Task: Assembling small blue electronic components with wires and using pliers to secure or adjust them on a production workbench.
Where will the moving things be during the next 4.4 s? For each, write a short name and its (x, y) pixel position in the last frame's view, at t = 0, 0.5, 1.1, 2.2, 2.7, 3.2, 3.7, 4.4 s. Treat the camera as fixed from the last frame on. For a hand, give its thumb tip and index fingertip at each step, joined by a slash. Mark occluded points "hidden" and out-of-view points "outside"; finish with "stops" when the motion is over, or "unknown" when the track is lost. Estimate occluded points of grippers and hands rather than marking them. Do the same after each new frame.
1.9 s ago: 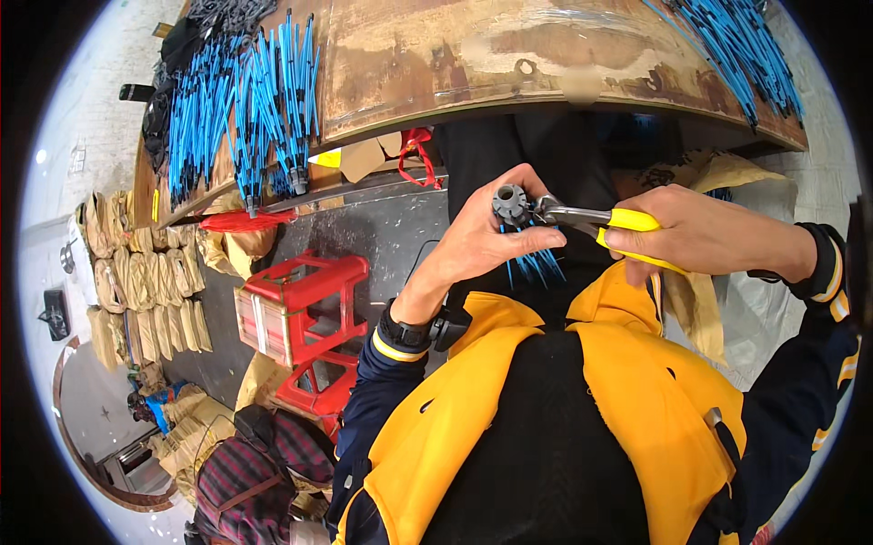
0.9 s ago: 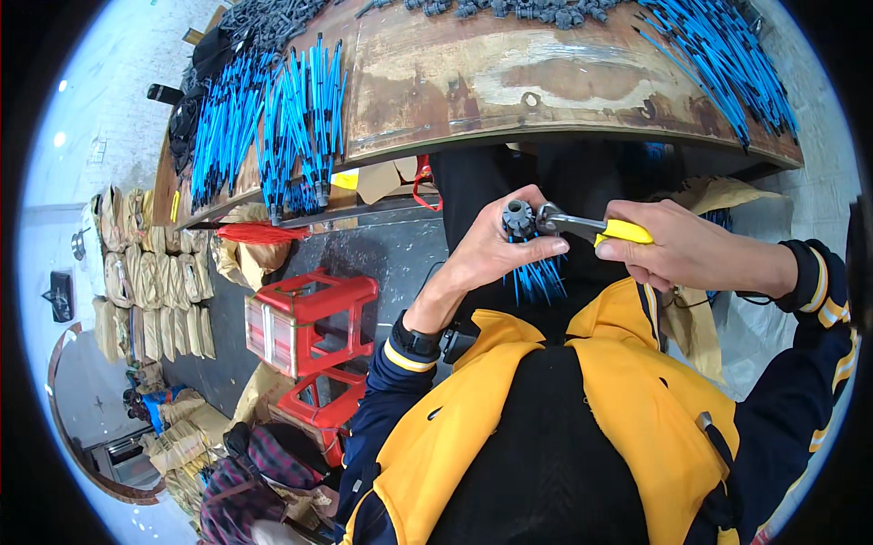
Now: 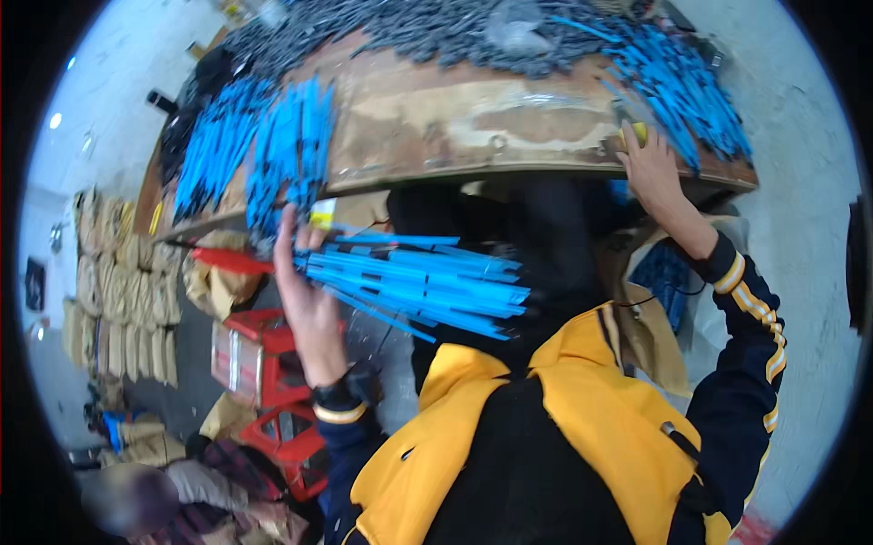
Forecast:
blue umbrella rib assembly: (409, 279) (492, 241) (498, 306) (498, 297) (494, 296) (501, 287) (525, 279) (477, 266)
left hand: (300, 235)/(300, 209) (420, 227)/(437, 224) (475, 310)/(487, 288) (490, 298)/(486, 293) (479, 288)/(476, 288) (490, 301)/(486, 280) (517, 291)/(517, 275) (459, 273)/(467, 256)
right hand: (610, 165)/(614, 138) (482, 270)/(473, 207) (494, 323)/(491, 278) (506, 291)/(501, 282) (509, 292)/(503, 284) (511, 275)/(510, 267) (534, 274)/(530, 259) (550, 62)/(547, 53)

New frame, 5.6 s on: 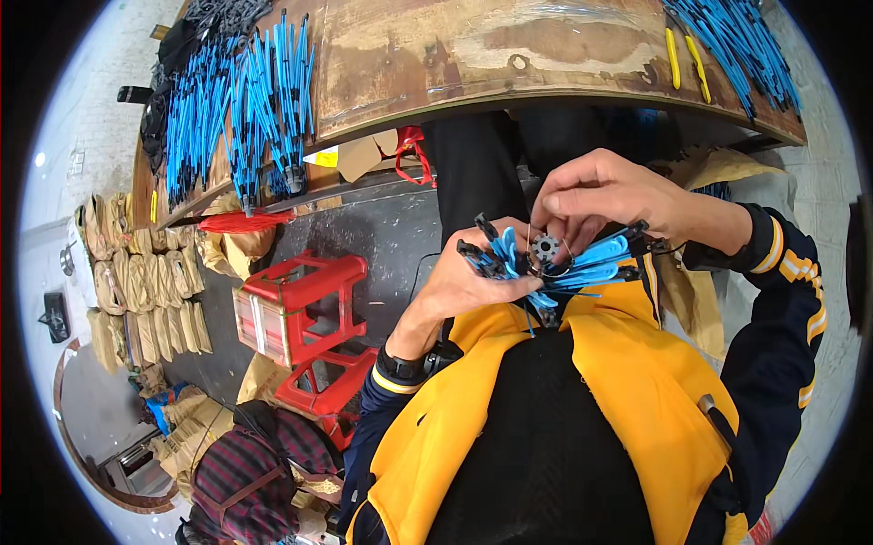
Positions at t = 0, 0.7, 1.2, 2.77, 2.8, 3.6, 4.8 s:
blue umbrella rib assembly: (546, 270) (546, 277) (523, 240) (549, 299) (550, 296) (533, 190) (536, 188)
gray notched plastic runner: (546, 249) (547, 268) (524, 230) (547, 298) (547, 295) hidden hidden
left hand: (534, 291)/(523, 264) (537, 293)/(528, 260) (530, 264)/(513, 237) (523, 297)/(526, 283) (524, 292)/(526, 278) (505, 212)/(499, 185) (532, 189)/(496, 150)
right hand: (548, 225)/(544, 231) (554, 258)/(553, 253) (540, 271)/(523, 219) (559, 325)/(554, 285) (560, 319)/(554, 279) (539, 169)/(537, 152) (532, 170)/(536, 159)

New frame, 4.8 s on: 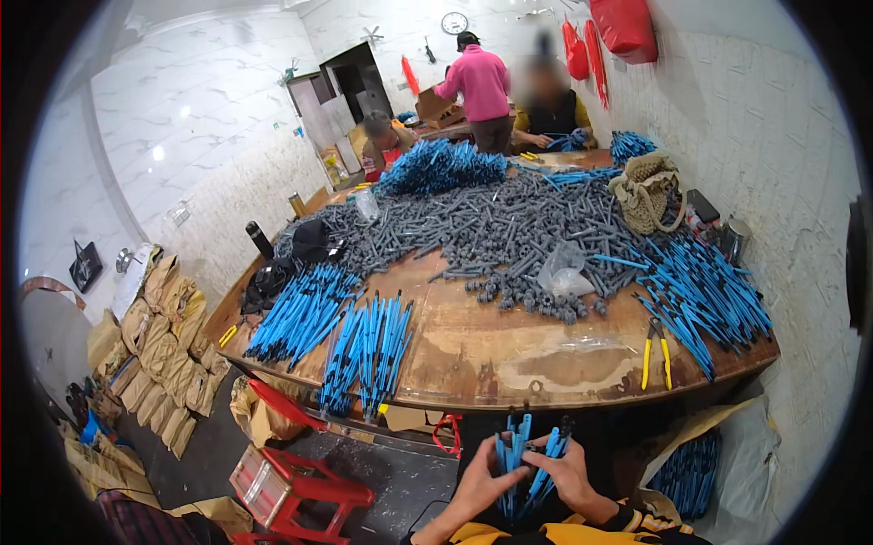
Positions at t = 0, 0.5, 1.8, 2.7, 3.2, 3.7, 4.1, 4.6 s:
blue umbrella rib assembly: (529, 463) (547, 466) (495, 482) (509, 498) (501, 505) (509, 506) (499, 486) (505, 484)
gray notched plastic runner: hidden hidden (488, 476) (504, 494) (497, 499) (506, 502) (490, 488) (483, 489)
left hand: (525, 464)/(508, 438) (546, 461)/(545, 449) (486, 482)/(491, 473) (503, 507)/(496, 491) (498, 515)/(503, 499) (509, 513)/(506, 496) (499, 501)/(501, 490) (499, 475)/(496, 466)
right hand: (528, 452)/(534, 445) (553, 451)/(558, 444) (519, 499)/(518, 460) (507, 510)/(514, 496) (522, 514)/(514, 509) (517, 515)/(513, 511) (517, 501)/(517, 499) (646, 349)/(665, 340)

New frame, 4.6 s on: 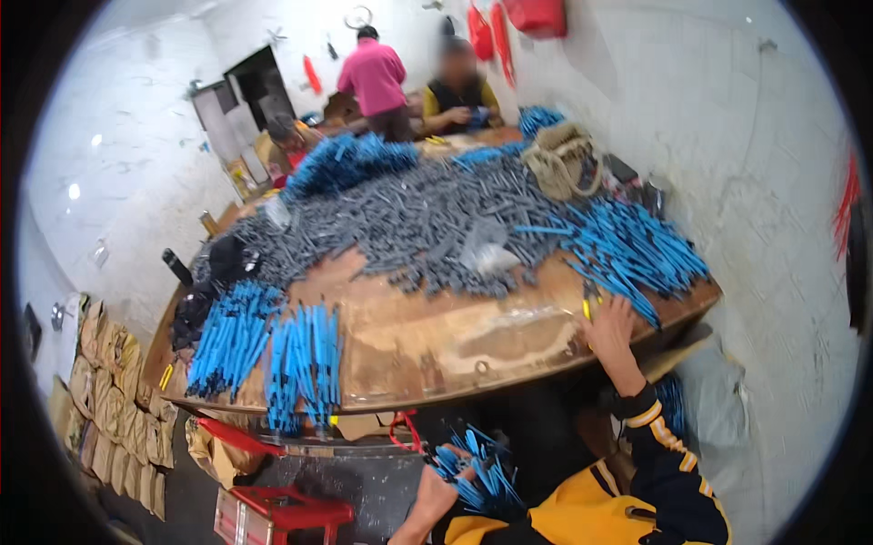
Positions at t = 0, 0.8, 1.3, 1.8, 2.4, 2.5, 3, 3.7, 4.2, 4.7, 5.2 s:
yellow-handled pliers: (592, 302) (519, 472) (526, 482) (528, 469) (520, 476) (517, 476) (515, 487) (513, 478) (507, 475) (515, 488) (523, 483)
blue umbrella rib assembly: (480, 474) (459, 491) (480, 504) (482, 489) (475, 492) (473, 492) (470, 499) (466, 490) (463, 489) (466, 500) (474, 499)
gray notched plastic runner: (460, 485) (449, 490) (469, 503) (470, 490) (462, 493) (461, 494) (459, 499) (457, 489) (454, 489) (455, 501) (464, 497)
left hand: (471, 467)/(465, 459) (480, 496)/(470, 477) (497, 508)/(488, 485) (499, 497)/(485, 477) (495, 502)/(480, 478) (494, 502)/(477, 478) (491, 511)/(478, 483) (486, 502)/(481, 474) (483, 505)/(477, 473) (487, 514)/(481, 485) (492, 514)/(477, 491)
right hand: (584, 311)/(601, 300) (526, 485)/(507, 472) (534, 486)/(508, 479) (551, 462)/(520, 458) (527, 467)/(498, 453) (524, 464)/(497, 452) (530, 504)/(514, 483) (532, 487)/(520, 469) (527, 483)/(514, 463) (520, 487)/(519, 473) (516, 495)/(537, 497)

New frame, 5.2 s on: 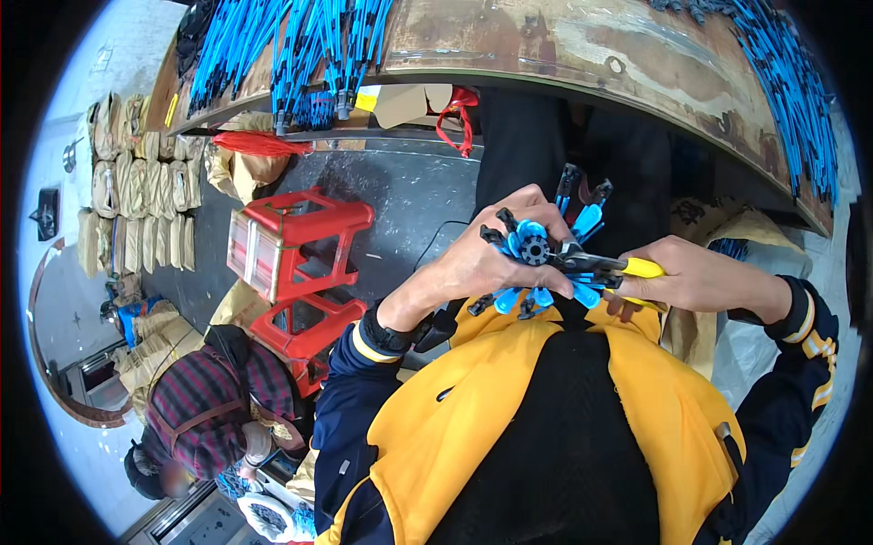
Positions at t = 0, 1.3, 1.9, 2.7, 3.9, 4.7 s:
yellow-handled pliers: (622, 268) (721, 182) (733, 141) (761, 133) stops
blue umbrella rib assembly: (543, 255) (637, 241) outside (367, 14) stops
left hand: (564, 296)/(557, 247) (610, 259)/(613, 164) (463, 35)/outside (671, 124)/(726, 112) (719, 109)/(726, 102) (703, 76)/(706, 73)
right hand: (613, 285)/(622, 296) (695, 184)/(684, 188) (720, 134)/(705, 139) (747, 112)/(754, 98) unknown

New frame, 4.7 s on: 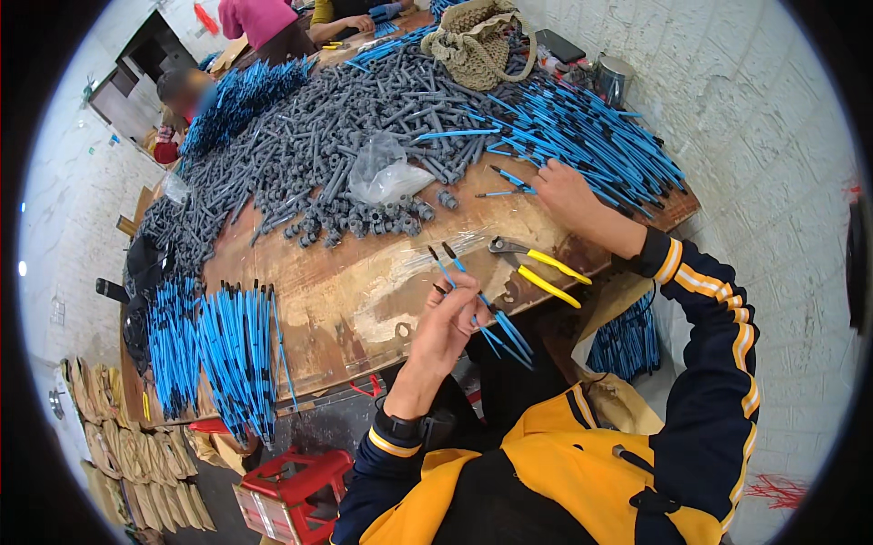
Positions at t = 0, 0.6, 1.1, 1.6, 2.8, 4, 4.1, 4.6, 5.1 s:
bunch of loose blue ribs with black tips: (480, 307) (483, 295) (511, 319) (474, 337) (484, 324) (437, 333) (429, 336) (515, 343) (497, 352)
left hand: (458, 284)/(462, 273) (478, 257)/(470, 239) (506, 301)/(500, 283) (462, 315)/(464, 301) (467, 294)/(462, 281) (412, 295)/(410, 279) (401, 295)/(399, 279) (535, 306)/(529, 286) (484, 317)/(485, 304)
right hand: (538, 187)/(539, 181) (507, 254)/(517, 238) (540, 324)/(534, 321) (531, 195)/(541, 185) (532, 270)/(526, 263) (566, 155)/(553, 129) (570, 161)/(557, 134) (637, 287)/(625, 260) (543, 301)/(540, 291)

